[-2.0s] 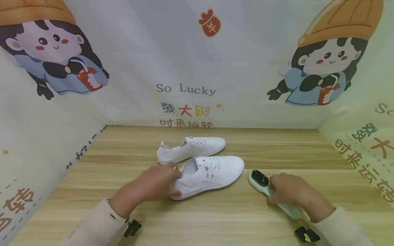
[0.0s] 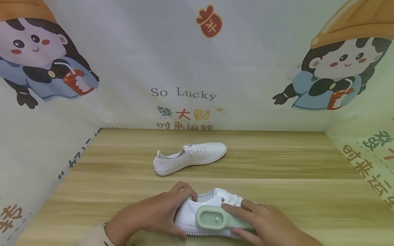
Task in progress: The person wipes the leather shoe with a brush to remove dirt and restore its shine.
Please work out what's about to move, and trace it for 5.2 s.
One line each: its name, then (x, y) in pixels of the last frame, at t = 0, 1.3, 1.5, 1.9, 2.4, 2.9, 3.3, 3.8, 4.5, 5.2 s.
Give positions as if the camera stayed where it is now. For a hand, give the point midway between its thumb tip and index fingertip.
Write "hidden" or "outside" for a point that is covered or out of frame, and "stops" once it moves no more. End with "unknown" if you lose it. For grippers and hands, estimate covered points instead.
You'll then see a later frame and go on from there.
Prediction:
light green shoe brush: (227, 219) (225, 218) (224, 219) (242, 214) (228, 218) (232, 218) (247, 218) (226, 221) (241, 220) (224, 224)
right hand: (220, 211) (219, 213) (218, 213) (236, 209) (223, 213) (226, 213) (240, 213) (220, 215) (235, 215) (221, 218)

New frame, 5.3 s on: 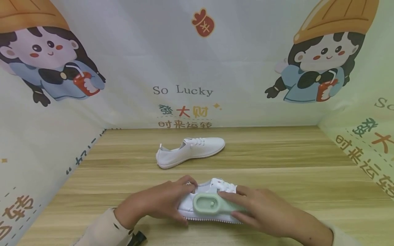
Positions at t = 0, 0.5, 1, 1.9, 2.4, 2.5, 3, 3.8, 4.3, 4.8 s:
light green shoe brush: (222, 204) (238, 201) (222, 207) (254, 194) (253, 193) (250, 194) (236, 198) (261, 188) (242, 196) (239, 197)
right hand: (219, 199) (235, 196) (220, 201) (251, 190) (249, 189) (243, 190) (230, 193) (254, 187) (236, 192) (234, 194)

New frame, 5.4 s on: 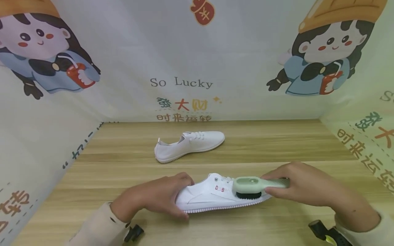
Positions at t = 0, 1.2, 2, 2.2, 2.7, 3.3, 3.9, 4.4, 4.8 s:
light green shoe brush: (260, 184) (239, 195) (253, 190) (241, 194) (231, 200) (250, 191) (228, 199) (240, 196) (246, 193)
right hand: (252, 185) (234, 192) (245, 188) (234, 190) (226, 194) (245, 188) (223, 194) (235, 192) (240, 189)

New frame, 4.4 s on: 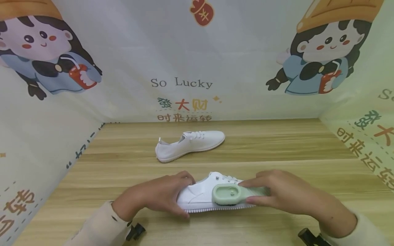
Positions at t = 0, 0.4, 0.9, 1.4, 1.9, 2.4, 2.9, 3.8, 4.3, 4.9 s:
white leather shoe: (212, 193) (214, 193) (213, 192) (217, 193) (215, 187) (216, 185) (217, 191) stops
light green shoe brush: (240, 194) (246, 191) (231, 194) (250, 188) (253, 177) (254, 176) (255, 182) (264, 182) (258, 181) (255, 181)
left hand: (188, 197) (188, 197) (188, 197) (189, 197) (182, 190) (179, 191) (180, 191) (179, 186) (179, 185) (176, 194)
right hand: (235, 190) (240, 187) (227, 191) (245, 186) (246, 176) (246, 174) (248, 181) (255, 181) (250, 180) (247, 180)

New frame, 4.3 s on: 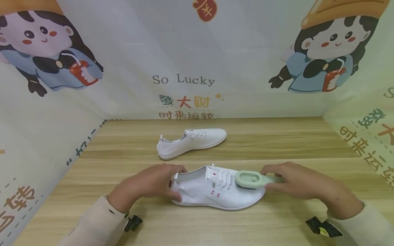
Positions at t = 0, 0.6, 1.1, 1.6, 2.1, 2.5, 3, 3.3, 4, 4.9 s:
white leather shoe: (218, 189) (218, 189) (219, 189) (218, 188) (218, 189) (218, 189) (218, 189) (218, 189) (219, 190) (225, 193)
light green shoe brush: (260, 180) (258, 180) (268, 173) (259, 178) (268, 172) (261, 178) (270, 172) (266, 177) (269, 168) (257, 169)
left hand: (181, 183) (178, 191) (179, 189) (180, 188) (179, 189) (179, 189) (179, 190) (179, 189) (179, 190) (183, 186)
right hand: (252, 179) (250, 179) (257, 172) (249, 175) (258, 171) (253, 177) (259, 170) (257, 175) (259, 166) (248, 166)

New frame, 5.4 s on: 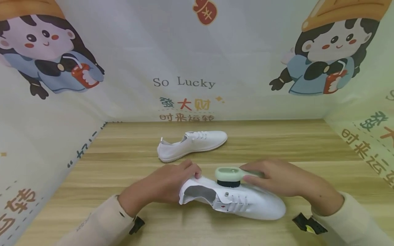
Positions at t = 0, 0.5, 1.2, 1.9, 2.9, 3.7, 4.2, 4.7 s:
white leather shoe: (233, 199) (228, 189) (220, 185) (214, 198) (215, 196) (213, 202) (214, 197) (214, 197)
light green shoe brush: (241, 175) (253, 169) (247, 169) (225, 183) (246, 188) (213, 193) (247, 189) (246, 190)
left hand: (189, 183) (189, 175) (186, 176) (180, 178) (186, 176) stops
right hand: (234, 171) (245, 167) (239, 166) (218, 180) (238, 185) (208, 188) (240, 187) (238, 187)

